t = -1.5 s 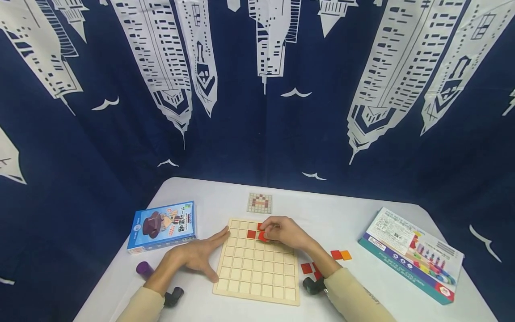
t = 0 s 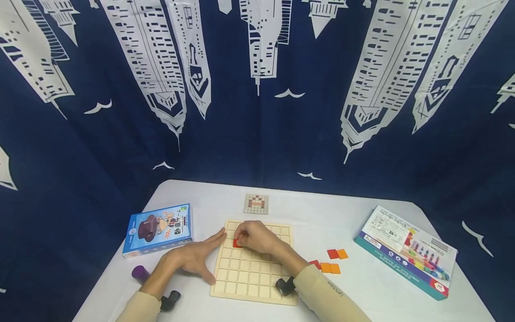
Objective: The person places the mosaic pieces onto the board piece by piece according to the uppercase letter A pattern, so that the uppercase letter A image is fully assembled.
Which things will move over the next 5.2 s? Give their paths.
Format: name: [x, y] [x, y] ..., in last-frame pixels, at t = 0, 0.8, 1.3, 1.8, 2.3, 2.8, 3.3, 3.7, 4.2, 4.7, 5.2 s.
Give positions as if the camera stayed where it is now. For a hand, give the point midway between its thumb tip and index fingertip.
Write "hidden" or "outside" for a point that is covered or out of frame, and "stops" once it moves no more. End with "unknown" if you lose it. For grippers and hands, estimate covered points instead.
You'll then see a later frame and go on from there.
right hand: [242, 242] [242, 242] [242, 242] [246, 244] [276, 247] [299, 255] [305, 268] [306, 268] [305, 267] [303, 263] [301, 261]

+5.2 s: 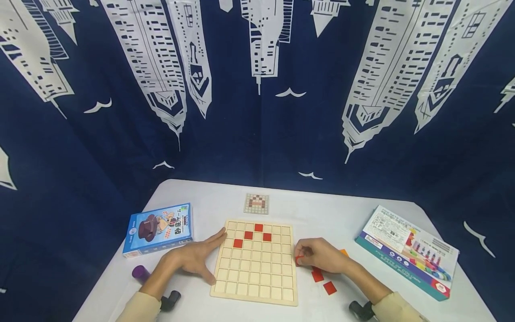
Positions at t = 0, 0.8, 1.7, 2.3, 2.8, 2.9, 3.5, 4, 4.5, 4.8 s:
red square mosaic tile: [299, 260] [278, 259] [246, 253] [236, 252] stops
right hand: [302, 261] [281, 256] [250, 249] [241, 249] [239, 251] [239, 250] [240, 251] [243, 251] [270, 253] [291, 253]

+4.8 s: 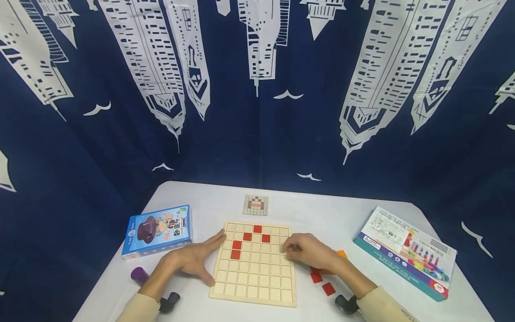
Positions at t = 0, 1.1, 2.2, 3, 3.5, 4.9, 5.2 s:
red square mosaic tile: hidden [312, 266] [312, 263] [308, 262] [295, 259] [234, 263] [234, 265]
right hand: [289, 254] [317, 267] [314, 265] [310, 263] [296, 257] [240, 261] [239, 263]

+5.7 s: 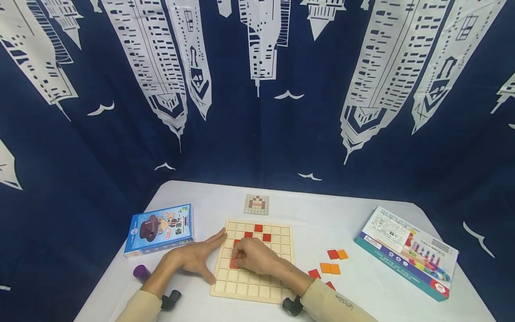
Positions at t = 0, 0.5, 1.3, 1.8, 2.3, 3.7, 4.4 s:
red square mosaic tile: [315, 275] [315, 275] [315, 275] [315, 275] [315, 275] [311, 271] [291, 259]
right hand: [239, 263] [239, 263] [249, 262] [282, 257] [311, 266] [316, 274] [295, 258]

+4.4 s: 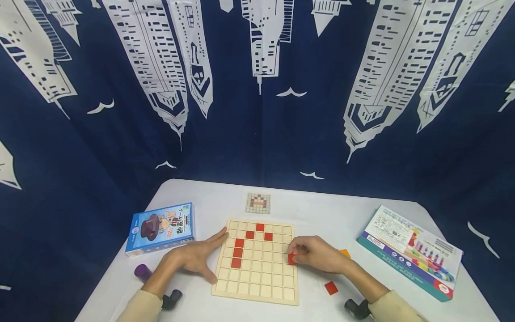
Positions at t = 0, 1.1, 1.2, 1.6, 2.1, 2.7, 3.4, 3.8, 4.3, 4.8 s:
red square mosaic tile: [293, 259] [277, 246] stops
right hand: [297, 258] [283, 244] [283, 244] [282, 245] [282, 245] [282, 245] [284, 246] [299, 254] [331, 278] [336, 288]

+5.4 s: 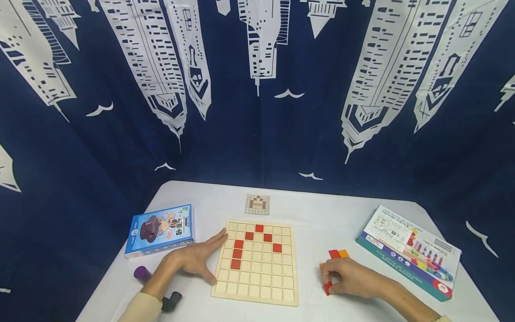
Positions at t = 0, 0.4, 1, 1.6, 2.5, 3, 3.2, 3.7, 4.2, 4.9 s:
red square mosaic tile: [327, 288] [326, 286] [297, 269] [277, 255] stops
right hand: [333, 289] [332, 285] [302, 267] [283, 253] [281, 256] [281, 256] [282, 255] [317, 250] [338, 255] [336, 252]

